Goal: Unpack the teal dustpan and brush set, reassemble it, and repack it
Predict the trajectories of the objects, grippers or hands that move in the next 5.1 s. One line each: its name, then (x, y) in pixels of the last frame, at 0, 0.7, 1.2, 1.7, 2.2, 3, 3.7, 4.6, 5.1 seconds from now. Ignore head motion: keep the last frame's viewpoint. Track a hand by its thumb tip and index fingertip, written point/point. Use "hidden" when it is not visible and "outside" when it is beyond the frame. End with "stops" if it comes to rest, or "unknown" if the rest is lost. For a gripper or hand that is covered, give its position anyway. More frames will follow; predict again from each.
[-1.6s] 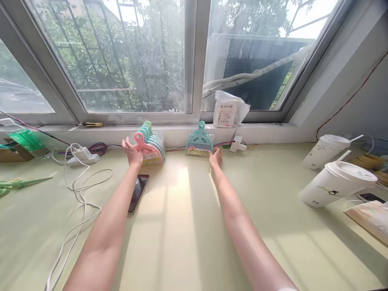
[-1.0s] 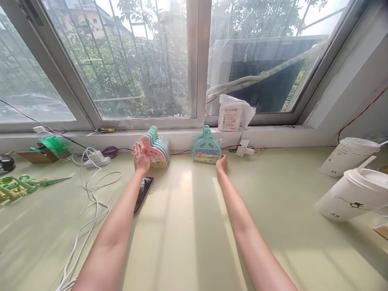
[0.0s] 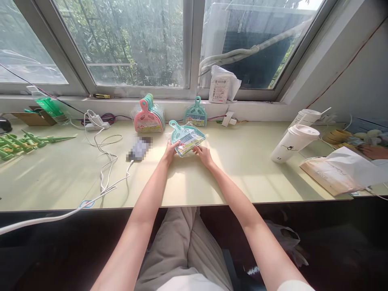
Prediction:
teal dustpan: (187, 137) (193, 142) (199, 138) (190, 145) (206, 148) (192, 154) (196, 152) (208, 155) (200, 150)
small teal brush: (186, 137) (192, 141) (198, 136) (189, 144) (199, 149) (221, 147) (215, 152) (207, 155) (200, 149)
colorful paper label: (190, 145) (199, 146) (203, 142) (218, 140) (238, 145) stops
clear plastic bag: (187, 138) (179, 135) (147, 141) stops
left hand: (181, 141)/(177, 134) (169, 135)/(169, 136) (158, 133)/(152, 127) (181, 139)/(181, 145) (195, 143)/(197, 146) (181, 143)/(181, 149) (185, 149)/(183, 154) (191, 155)/(197, 156) (198, 150)/(195, 142)
right hand: (194, 146)/(193, 153) (201, 145)/(203, 141) (205, 143)/(208, 140) (218, 141)/(216, 144) (201, 142)/(199, 144) (225, 136)/(222, 141) (215, 145)/(216, 144) (201, 154)/(201, 153) (218, 139)/(216, 137)

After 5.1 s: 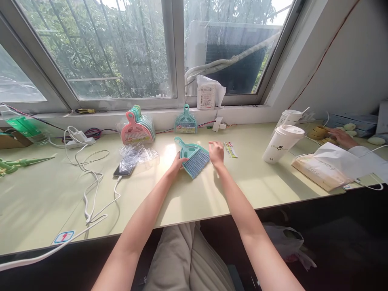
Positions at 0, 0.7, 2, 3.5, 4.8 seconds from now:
teal dustpan: (193, 158) (171, 150) (183, 151) (176, 147) (183, 153)
small teal brush: (193, 158) (171, 149) (182, 151) (175, 147) (182, 152)
colorful paper label: (230, 150) (201, 155) (186, 157) (179, 150) (188, 153)
left hand: (190, 159)/(187, 151) (169, 152)/(168, 149) (182, 157)/(180, 148) (177, 154)/(174, 145) (155, 160)/(158, 156)
right hand: (211, 146)/(208, 144) (204, 154)/(204, 156) (186, 157)/(186, 147) (190, 154)/(189, 144) (189, 155)/(191, 152)

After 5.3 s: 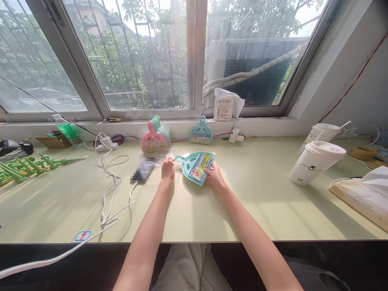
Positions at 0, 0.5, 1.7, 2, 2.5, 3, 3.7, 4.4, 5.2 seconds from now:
teal dustpan: (197, 167) (200, 164) (202, 160) (203, 164) (204, 165) (199, 167) (199, 162) (206, 153) (209, 152)
small teal brush: (196, 166) (199, 163) (200, 159) (202, 163) (203, 164) (198, 166) (198, 161) (205, 152) (208, 151)
colorful paper label: (202, 168) (204, 166) (207, 161) (208, 166) (210, 167) (205, 168) (203, 164) (210, 160) (213, 159)
clear plastic bag: (164, 160) (178, 152) (176, 149) (174, 156) (174, 163) (173, 162) (182, 152) (200, 146) (205, 148)
left hand: (173, 164)/(178, 162) (185, 160)/(190, 157) (190, 158)/(189, 157) (187, 161)/(186, 161) (191, 176)/(191, 172) (184, 167)/(188, 160) (183, 155)/(175, 149) (200, 159)/(202, 154) (204, 161)/(201, 155)
right hand: (203, 169)/(205, 165) (205, 166)/(207, 163) (207, 164)/(209, 161) (208, 167)/(210, 164) (209, 168)/(212, 164) (205, 169)/(207, 164) (202, 167)/(205, 164) (209, 162)/(214, 160) (211, 162)/(215, 159)

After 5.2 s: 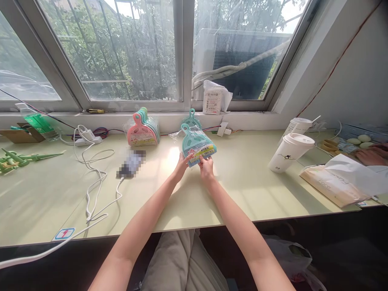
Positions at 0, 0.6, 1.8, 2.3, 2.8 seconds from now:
teal dustpan: (197, 145) (198, 146) (197, 146) (185, 149) (192, 153)
small teal brush: (196, 144) (197, 146) (196, 145) (184, 148) (191, 151)
colorful paper label: (201, 152) (199, 155) (198, 152) (186, 151) (192, 157)
clear plastic bag: (193, 141) (196, 144) (196, 145) (185, 149) (192, 153)
left hand: (192, 154)/(190, 148) (193, 157)/(191, 148) (191, 157)/(189, 149) (177, 155)/(179, 152) (185, 160)/(188, 154)
right hand: (199, 155)/(203, 152) (211, 150)/(211, 150) (201, 153)/(203, 151) (201, 157)/(201, 150) (201, 157)/(205, 151)

